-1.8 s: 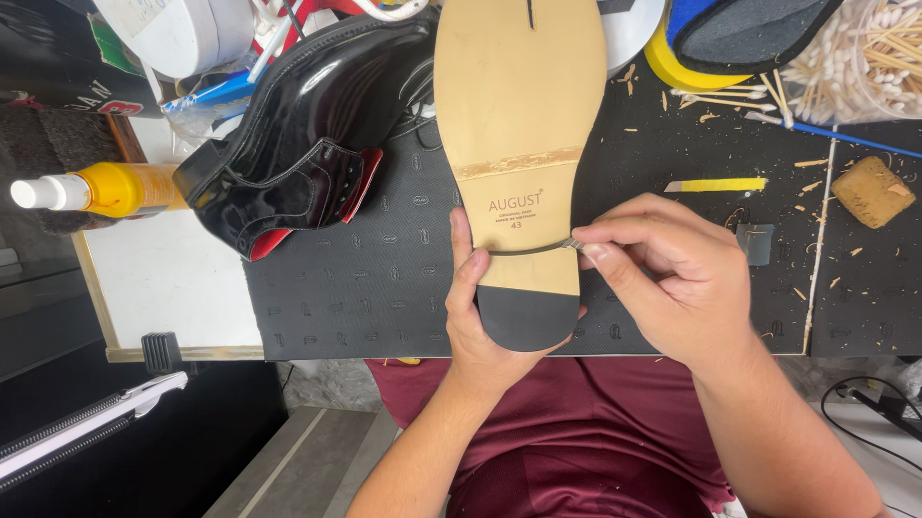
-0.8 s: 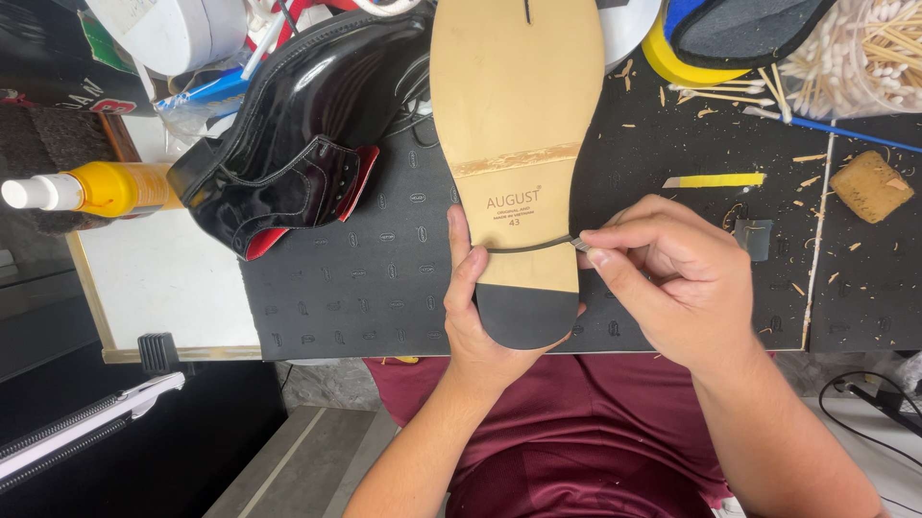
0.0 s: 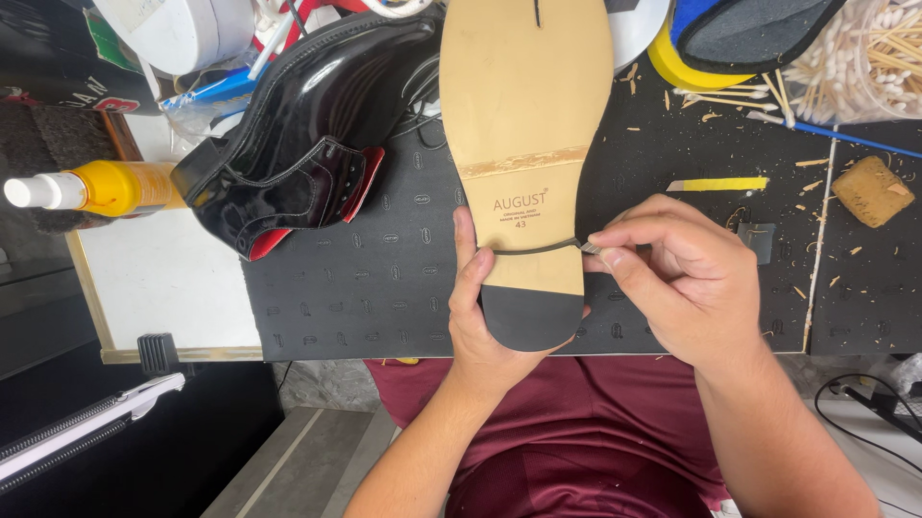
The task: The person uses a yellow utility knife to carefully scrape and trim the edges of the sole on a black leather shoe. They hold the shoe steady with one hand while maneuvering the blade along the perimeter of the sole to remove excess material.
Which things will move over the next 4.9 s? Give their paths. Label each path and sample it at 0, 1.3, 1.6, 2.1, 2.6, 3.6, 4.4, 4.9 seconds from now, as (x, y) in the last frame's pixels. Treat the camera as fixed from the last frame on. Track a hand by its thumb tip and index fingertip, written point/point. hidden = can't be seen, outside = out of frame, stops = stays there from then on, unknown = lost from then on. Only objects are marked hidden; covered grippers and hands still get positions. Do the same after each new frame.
black leather shoe with tan sole: (524, 151) (550, 132) (440, 198) (402, 246) (484, 176) (492, 139) stops
small metal blade: (591, 248) (614, 213) (512, 247) (533, 235) (557, 222) (525, 232) stops
left hand: (586, 306)/(487, 253) (587, 334)/(531, 241) (491, 296)/(485, 285) (467, 333)/(465, 317) (558, 339)/(408, 250) (510, 278)/(409, 240) stops
right hand: (611, 251)/(599, 237) (634, 221)/(626, 203) (530, 253)/(522, 242) (498, 278)/(488, 262) (579, 221)/(570, 214) (542, 239)/(527, 224) (540, 242)/(525, 230) (543, 236)/(530, 225)

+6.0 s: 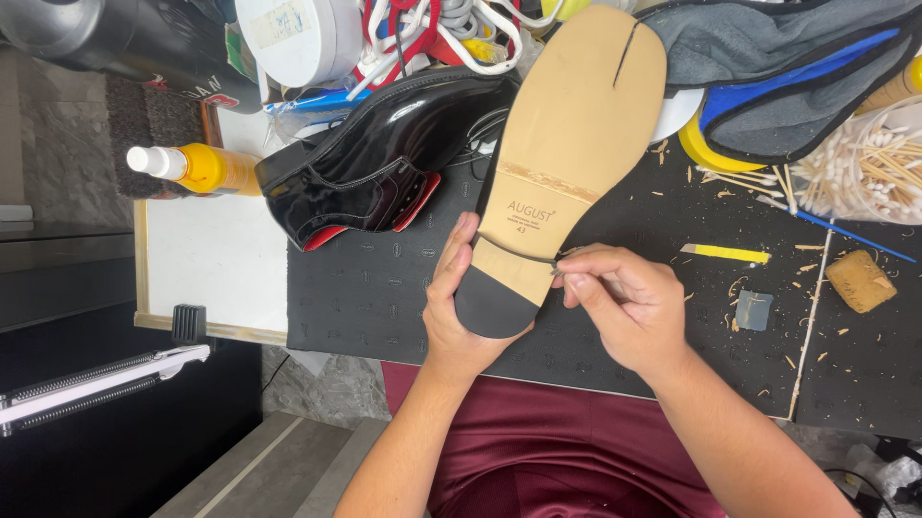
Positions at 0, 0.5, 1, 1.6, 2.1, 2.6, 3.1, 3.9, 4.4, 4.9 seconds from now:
small metal blade: (560, 268) (562, 264) (586, 268) (586, 276) (590, 274) (587, 273) stops
left hand: (542, 298)/(471, 249) (542, 300)/(470, 248) (527, 313)/(463, 256) (556, 304)/(474, 269) (576, 311)/(490, 278) stops
right hand: (577, 275)/(565, 267) (577, 269)/(569, 260) (605, 274)/(601, 256) (602, 285)/(596, 272) (605, 277)/(597, 264) (603, 277)/(593, 262) stops

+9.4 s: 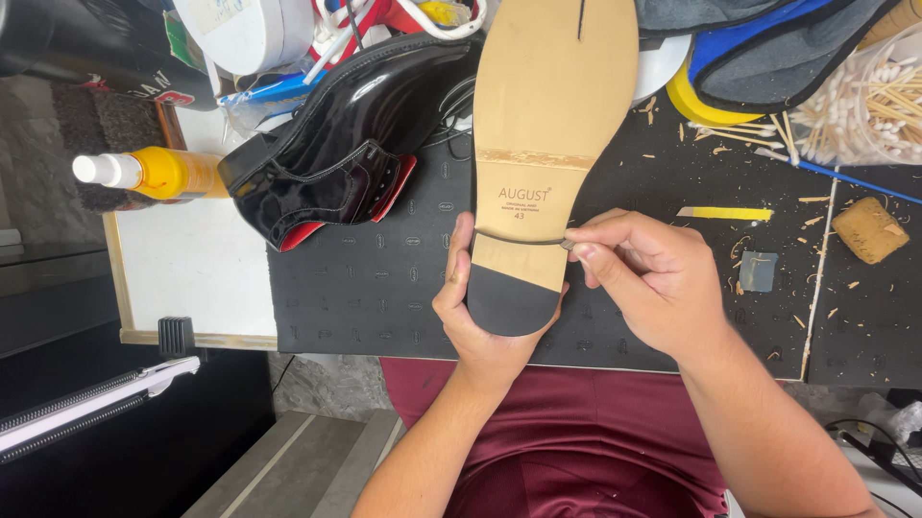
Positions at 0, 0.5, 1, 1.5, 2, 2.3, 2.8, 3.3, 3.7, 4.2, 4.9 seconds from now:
small metal blade: (569, 245) (572, 246) (568, 240) (571, 246) (571, 244) (574, 250) (580, 243) (572, 244) (574, 256) (604, 207) (605, 197)
left hand: (564, 284)/(468, 255) (566, 284)/(468, 253) (565, 283)/(467, 251) (566, 284)/(469, 253) (567, 284)/(469, 254) (566, 285)/(470, 255) (566, 285)/(469, 252) (566, 284)/(468, 254) (566, 284)/(465, 252) (571, 290)/(470, 253) (571, 305)/(540, 216)
right hand: (588, 251)/(573, 238) (592, 252)/(578, 245) (584, 247)/(571, 237) (590, 253)/(577, 243) (589, 248)/(576, 241) (590, 253)/(579, 250) (600, 244)/(588, 236) (588, 248)/(576, 239) (590, 251)/(578, 248) (611, 214)/(603, 198) (713, 222)/(722, 207)

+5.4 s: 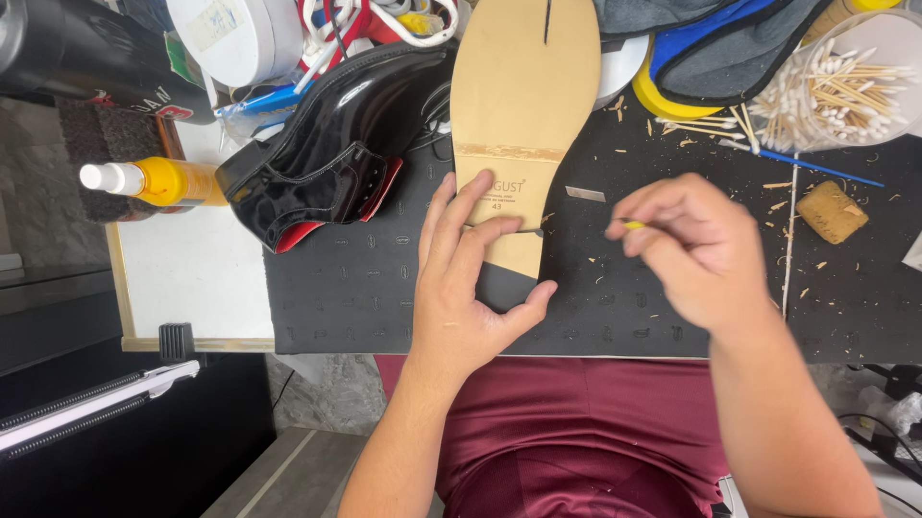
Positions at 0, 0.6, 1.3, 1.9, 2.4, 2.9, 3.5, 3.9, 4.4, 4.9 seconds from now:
yellow utility knife: (640, 226) (570, 234) (570, 232) (580, 234) (576, 232) (576, 232) (576, 231) (575, 233) (577, 240) (569, 242)
right hand: (634, 233)/(633, 222) (567, 236)/(552, 216) (571, 233)/(555, 221) (562, 236)/(547, 224) (559, 241)/(546, 225) (563, 236)/(549, 224) (565, 241)/(550, 226) (560, 240)/(546, 226) (566, 243)/(555, 230) (563, 250)/(555, 232)

